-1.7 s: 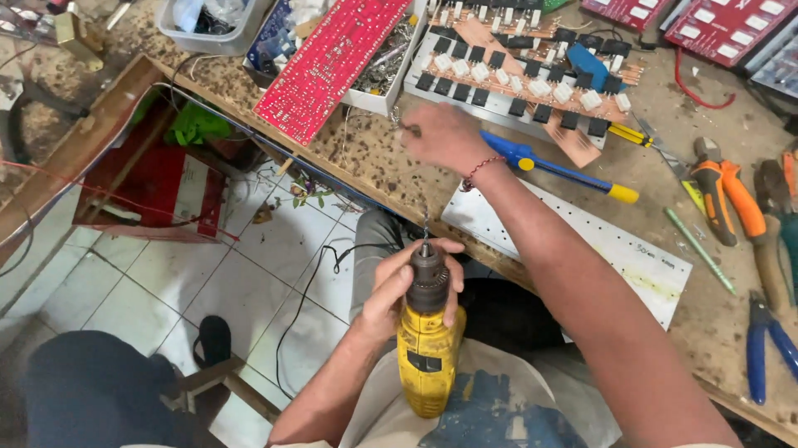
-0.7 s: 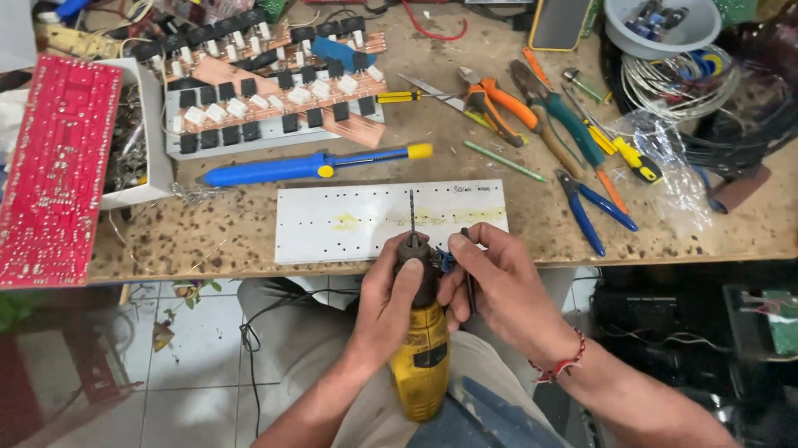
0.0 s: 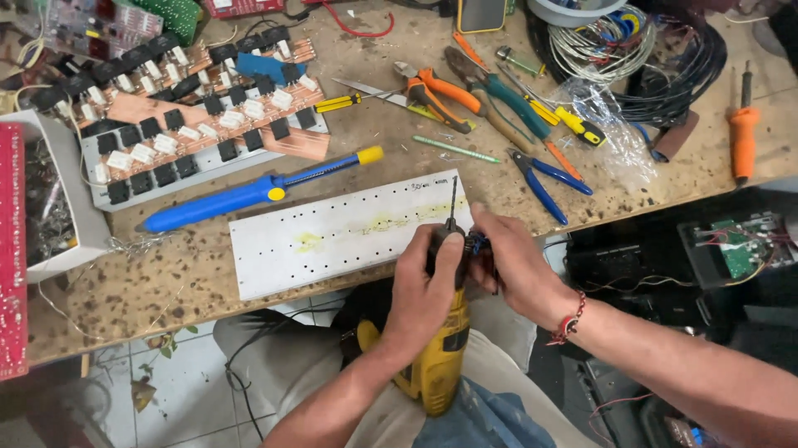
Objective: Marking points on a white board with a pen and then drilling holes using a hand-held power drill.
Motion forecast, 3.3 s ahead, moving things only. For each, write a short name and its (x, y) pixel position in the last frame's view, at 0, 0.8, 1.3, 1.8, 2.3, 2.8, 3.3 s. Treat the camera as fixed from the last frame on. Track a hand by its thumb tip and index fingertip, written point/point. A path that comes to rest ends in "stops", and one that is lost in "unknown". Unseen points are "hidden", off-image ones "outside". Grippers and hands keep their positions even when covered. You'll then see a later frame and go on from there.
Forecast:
yellow power drill: (438, 339) (384, 357) (389, 401) (300, 437) outside outside outside
drill chuck key: (478, 246) (398, 269) (343, 305) (286, 343) outside (254, 395) (260, 404)
thin metal drill bit: (454, 198) (340, 260) (385, 288) (233, 377) outside (185, 420) (195, 409)
left hand: (451, 234)/(464, 242) (365, 292)/(378, 296) (397, 321)/(401, 331) (275, 383)/(298, 368) outside/(232, 426) (243, 420)/(250, 404) (239, 398)/(268, 406)
right hand: (474, 207)/(467, 246) (377, 252)/(401, 294) (391, 277)/(416, 322) (258, 326)/(290, 380) outside/(222, 438) (251, 374)/(278, 397) (272, 396)/(255, 389)

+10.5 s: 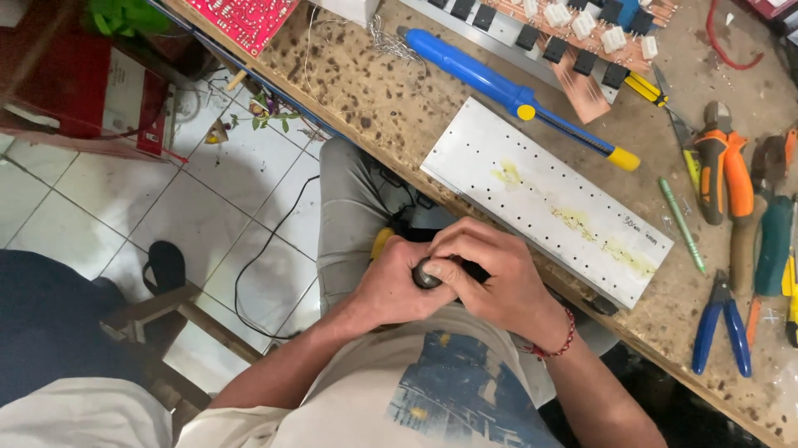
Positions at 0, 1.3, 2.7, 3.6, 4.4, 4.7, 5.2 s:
yellow power drill: (424, 275) (396, 266) (397, 268) (397, 271) (358, 310) (343, 312) (345, 319)
drill chuck key: hidden (444, 275) (444, 282) (437, 282) (416, 227) (380, 254) hidden
thin metal drill bit: hidden (399, 258) (395, 265) (395, 269) (339, 163) (339, 176) (343, 189)
left hand: (451, 267)/(424, 287) (433, 261)/(422, 261) (429, 265)/(422, 266) (429, 269)/(421, 266) (387, 209)/(387, 216) (379, 200)/(381, 206) (338, 194)/(365, 195)
right hand: (430, 253)/(430, 260) (450, 252)/(438, 242) (460, 280)/(451, 256) (437, 287)/(440, 274) (425, 289)/(411, 250) (347, 280)/(366, 231) (355, 302)/(350, 241)

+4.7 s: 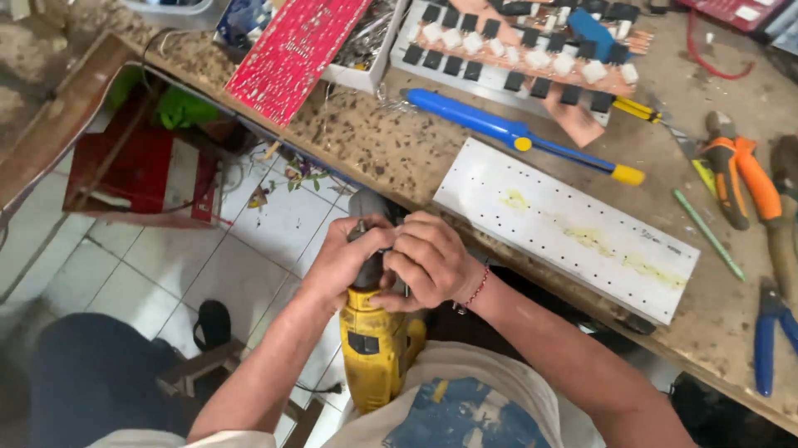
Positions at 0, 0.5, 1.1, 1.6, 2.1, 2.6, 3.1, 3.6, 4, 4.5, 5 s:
yellow power drill: (372, 339) (374, 346) (391, 340) (391, 342) (394, 344) (398, 343) (402, 342) (418, 342) (419, 345) (421, 350) (428, 343)
drill chuck key: (399, 276) hidden hidden (437, 316) (442, 321) (485, 323) (460, 271) (469, 299) (489, 296) hidden hidden
thin metal drill bit: (360, 214) (364, 226) (380, 225) (372, 231) (380, 235) (400, 242) (419, 238) (446, 237) (446, 240) (447, 245) (448, 234)
left hand: (397, 232)/(399, 238) (360, 230)/(385, 230) (373, 234)/(393, 263) (365, 243)/(389, 265) (387, 255)/(393, 276) (414, 271)/(425, 267) (437, 292)/(429, 258) (440, 297)/(438, 248) (418, 282)/(443, 262) (428, 282)/(453, 267) (435, 250)/(444, 269)
right hand: (371, 302)/(385, 257) (377, 318)/(370, 265) (414, 285)/(416, 258) (419, 253)/(423, 270) (424, 288)/(427, 258) (481, 331)/(472, 298) (456, 276)/(453, 257) (467, 299)/(461, 278) (476, 314)/(479, 286) (463, 316)/(458, 300) (461, 303)/(474, 266)

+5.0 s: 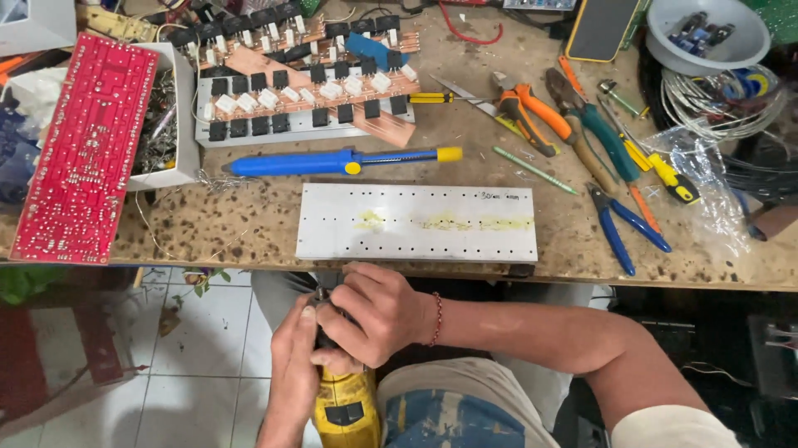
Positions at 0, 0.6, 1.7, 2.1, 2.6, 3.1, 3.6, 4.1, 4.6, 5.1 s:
yellow power drill: (344, 398) (346, 400) (317, 416) (324, 411) (335, 408) (336, 400) (325, 394) (321, 401) (335, 394) (332, 385)
drill chuck key: hidden (357, 363) (354, 332) (349, 334) (349, 346) (350, 360) (336, 331) (336, 312) (357, 332) (380, 353)
thin metal drill bit: (318, 285) (305, 299) (306, 308) (311, 301) (307, 289) (299, 296) (291, 303) (304, 286) (309, 262) (301, 264)
left hand: (310, 307)/(332, 318) (301, 325)/(330, 320) (286, 352)/(323, 318) (325, 349)/(326, 317) (309, 335)/(306, 348) (309, 342)/(318, 325) (312, 335)/(320, 336) (330, 310)/(328, 320) (290, 314)/(291, 337) (298, 296)/(319, 301)
right hand: (321, 361)/(333, 312) (323, 307)/(329, 317) (356, 309)/(333, 302) (353, 318)/(325, 316) (302, 342)/(328, 339) (308, 318)/(305, 309) (306, 353)/(306, 278) (350, 388)/(340, 348) (286, 349)/(287, 326) (286, 367)/(313, 317)

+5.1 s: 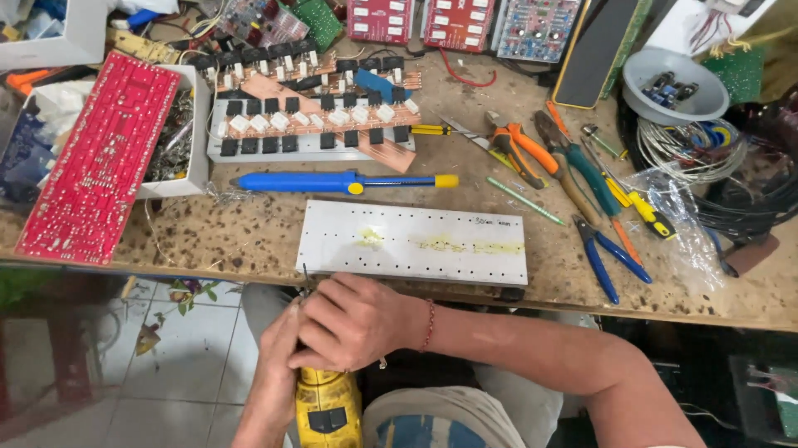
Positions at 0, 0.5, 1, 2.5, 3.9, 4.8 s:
yellow power drill: (327, 398) (310, 371) (319, 384) (329, 381) (337, 371) (309, 373)
drill chuck key: (380, 361) (358, 343) (377, 372) (427, 372) (376, 363) (336, 361)
thin metal drill bit: (305, 276) (310, 333) (358, 386) (421, 372) (347, 364) (305, 369)
left hand: (300, 307)/(319, 314) (330, 349)/(318, 343) (378, 392)/(355, 367) (415, 388)/(385, 364) (358, 392)/(348, 351) (307, 395)/(307, 350)
right hand: (290, 368)/(318, 323) (387, 313)/(362, 339) (376, 339)/(382, 373) (424, 337)/(438, 370) (397, 330)/(386, 369) (329, 352)/(337, 358)

